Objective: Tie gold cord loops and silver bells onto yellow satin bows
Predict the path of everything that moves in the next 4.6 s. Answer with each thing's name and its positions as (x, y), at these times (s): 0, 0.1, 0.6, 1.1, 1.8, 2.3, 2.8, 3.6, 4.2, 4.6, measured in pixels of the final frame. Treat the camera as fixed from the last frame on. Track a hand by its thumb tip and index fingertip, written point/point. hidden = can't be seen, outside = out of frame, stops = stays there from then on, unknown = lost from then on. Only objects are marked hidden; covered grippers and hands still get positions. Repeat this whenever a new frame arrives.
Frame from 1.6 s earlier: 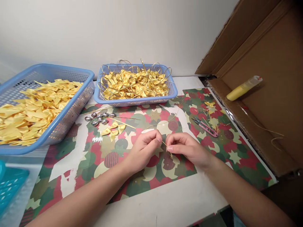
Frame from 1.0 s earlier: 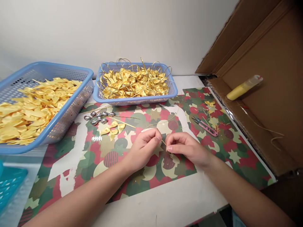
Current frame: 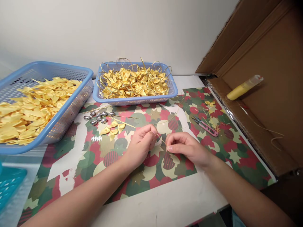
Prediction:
gold cord: (164, 143) (164, 142) (164, 138) (169, 138) (170, 142) (170, 142) (169, 140) (166, 137) stops
long metal needle: (159, 137) (159, 137) (155, 131) (155, 133) hidden hidden (158, 160) (157, 159) stops
pink thread snips: (206, 127) (206, 127) (206, 127) (206, 127) (206, 127) (206, 127) (206, 121) (181, 126) (169, 140) (170, 140)
left hand: (155, 132)/(151, 139) (155, 132)/(151, 138) (155, 130)/(150, 136) (156, 133)/(151, 140) (164, 150)/(159, 155) (171, 145)/(166, 159) (168, 141)/(165, 155) (165, 138)/(162, 152) stops
right hand: (166, 148)/(171, 152) (166, 149)/(171, 152) (171, 144)/(176, 149) (178, 140)/(183, 146) (179, 135)/(178, 139) (174, 142)/(174, 146) (195, 121)/(202, 118) (184, 126)/(182, 131) (172, 136)/(170, 150) (171, 136)/(171, 150)

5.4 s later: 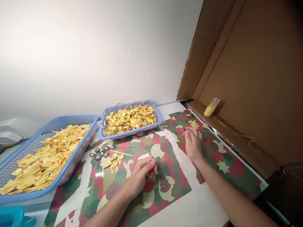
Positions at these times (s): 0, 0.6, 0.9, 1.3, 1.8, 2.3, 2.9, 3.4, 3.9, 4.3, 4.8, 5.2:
gold cord: (154, 177) (149, 188) (145, 195) (171, 181) outside outside (150, 217) (148, 210) (147, 211) stops
long metal needle: (152, 180) hidden hidden hidden hidden hidden (144, 161) (145, 166) stops
pink thread snips: (186, 133) (185, 140) stops
yellow satin bow: (118, 157) (118, 157) (118, 157) (118, 157) (118, 157) (122, 159) (135, 157) (140, 163) (140, 164) (140, 166) stops
right hand: (188, 131)/(182, 136) (167, 143)/(162, 149) (166, 132)/(165, 136) (184, 122)/(186, 127) (176, 126)/(164, 120) (150, 167)/(152, 173) (146, 162)/(144, 162) (149, 167)/(148, 171) (149, 167)/(148, 171) (149, 168)/(147, 174) stops

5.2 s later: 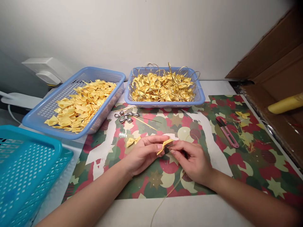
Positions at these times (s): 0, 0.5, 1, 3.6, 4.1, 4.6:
gold cord: (167, 195) (167, 195) (167, 195) hidden (169, 149) (177, 169)
yellow satin bow: (164, 145) (169, 147) (169, 147) (155, 140) stops
small silver bell: hidden hidden hidden hidden (156, 137) (165, 146)
left hand: (165, 147)/(168, 139) (169, 150)/(170, 141) (169, 150)/(169, 140) (133, 129)/(139, 121) (155, 139)/(157, 137) (170, 158)/(163, 147)

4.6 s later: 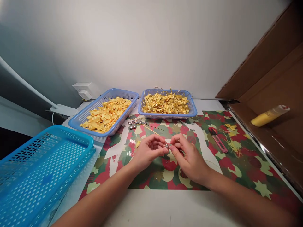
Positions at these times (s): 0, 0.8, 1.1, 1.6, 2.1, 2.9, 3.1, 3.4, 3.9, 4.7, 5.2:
gold cord: (174, 158) (175, 162) (177, 166) (174, 166) (181, 152) (174, 164) (173, 164) (174, 166) stops
yellow satin bow: (159, 142) (158, 141) (160, 142) (164, 142) (160, 135) (169, 143) (168, 144) (167, 144) (167, 145) stops
small silver bell: (167, 146) (175, 173) (178, 179) stops
left hand: (170, 150)/(165, 144) (163, 144)/(163, 141) (158, 145)/(156, 145) (163, 143)/(161, 144) (160, 139)/(157, 136) (168, 148)/(164, 142) (167, 145)/(165, 147) (167, 146)/(164, 151) (164, 148)/(164, 151) stops
right hand: (171, 146)/(172, 148) (170, 146)/(168, 150) (171, 140)/(171, 146) (168, 142)/(167, 146) (161, 177)/(164, 184) (170, 137)/(170, 143) (170, 139)/(169, 143) (172, 145)/(178, 155) (172, 148)/(179, 158) (172, 149)/(179, 159) (171, 150)/(179, 159)

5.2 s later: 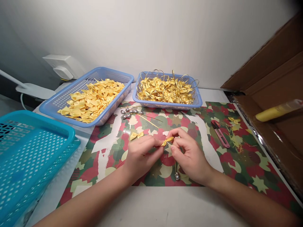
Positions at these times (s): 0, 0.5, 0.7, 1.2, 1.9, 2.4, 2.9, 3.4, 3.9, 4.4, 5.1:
gold cord: (176, 166) (176, 169) (176, 170) (175, 169) (173, 168) (174, 168) (179, 174) (191, 133) hidden (278, 178) (175, 202)
long metal needle: (169, 145) (169, 146) (169, 147) (168, 150) (168, 154) hidden hidden hidden hidden hidden hidden
yellow satin bow: (167, 141) (168, 142) (168, 143) (168, 143) (167, 143) (169, 145) (172, 146) (175, 147) (160, 137) (163, 167) (164, 166)
small silver bell: (177, 177) (177, 177) (177, 177) (177, 177) (177, 177) (177, 177) (177, 177) (177, 177) hidden hidden (162, 159)
left hand: (162, 144)/(163, 149) (163, 148)/(167, 152) (163, 149)/(168, 153) (164, 146)/(167, 150) (162, 146)/(164, 150) (165, 152)/(168, 156) (168, 150)/(170, 154) (170, 149)/(169, 153) (160, 134)/(157, 133) (166, 177)/(161, 167) (164, 168)/(159, 165)
right hand: (172, 147)/(180, 157) (172, 147)/(177, 158) (172, 148)/(175, 158) (172, 148)/(174, 159) (168, 158)/(175, 156) (168, 142)/(165, 148) (170, 141)/(168, 143) unknown

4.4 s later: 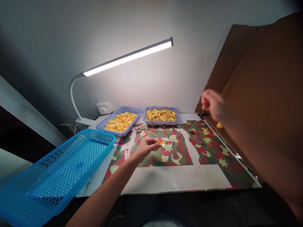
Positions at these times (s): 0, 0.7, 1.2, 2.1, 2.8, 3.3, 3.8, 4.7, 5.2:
gold cord: (189, 129) (168, 158) (176, 159) (176, 161) (182, 136) (174, 122) (173, 123) (172, 121) (163, 117)
long metal needle: hidden hidden hidden hidden hidden hidden hidden (171, 81) (163, 77)
yellow satin bow: (161, 143) (162, 144) (163, 146) (162, 146) (162, 148) (168, 167) (165, 168) stops
small silver bell: hidden (162, 149) (161, 152) (165, 151) hidden hidden hidden hidden (164, 172)
left hand: (163, 145)/(161, 146) (162, 144)/(160, 146) (162, 145)/(161, 148) (164, 145)/(163, 150) (161, 149)/(161, 152) (166, 170)/(163, 175) (165, 172)/(167, 172) (166, 172)/(169, 173) (159, 152)/(160, 151)
right hand: (204, 91)/(205, 101) (166, 142)/(172, 143) (170, 149)/(175, 156) (166, 148)/(175, 149) (195, 113)/(198, 118) (182, 87)/(182, 89) (176, 83)/(176, 81) (171, 81)/(170, 84) (163, 80)/(163, 81)

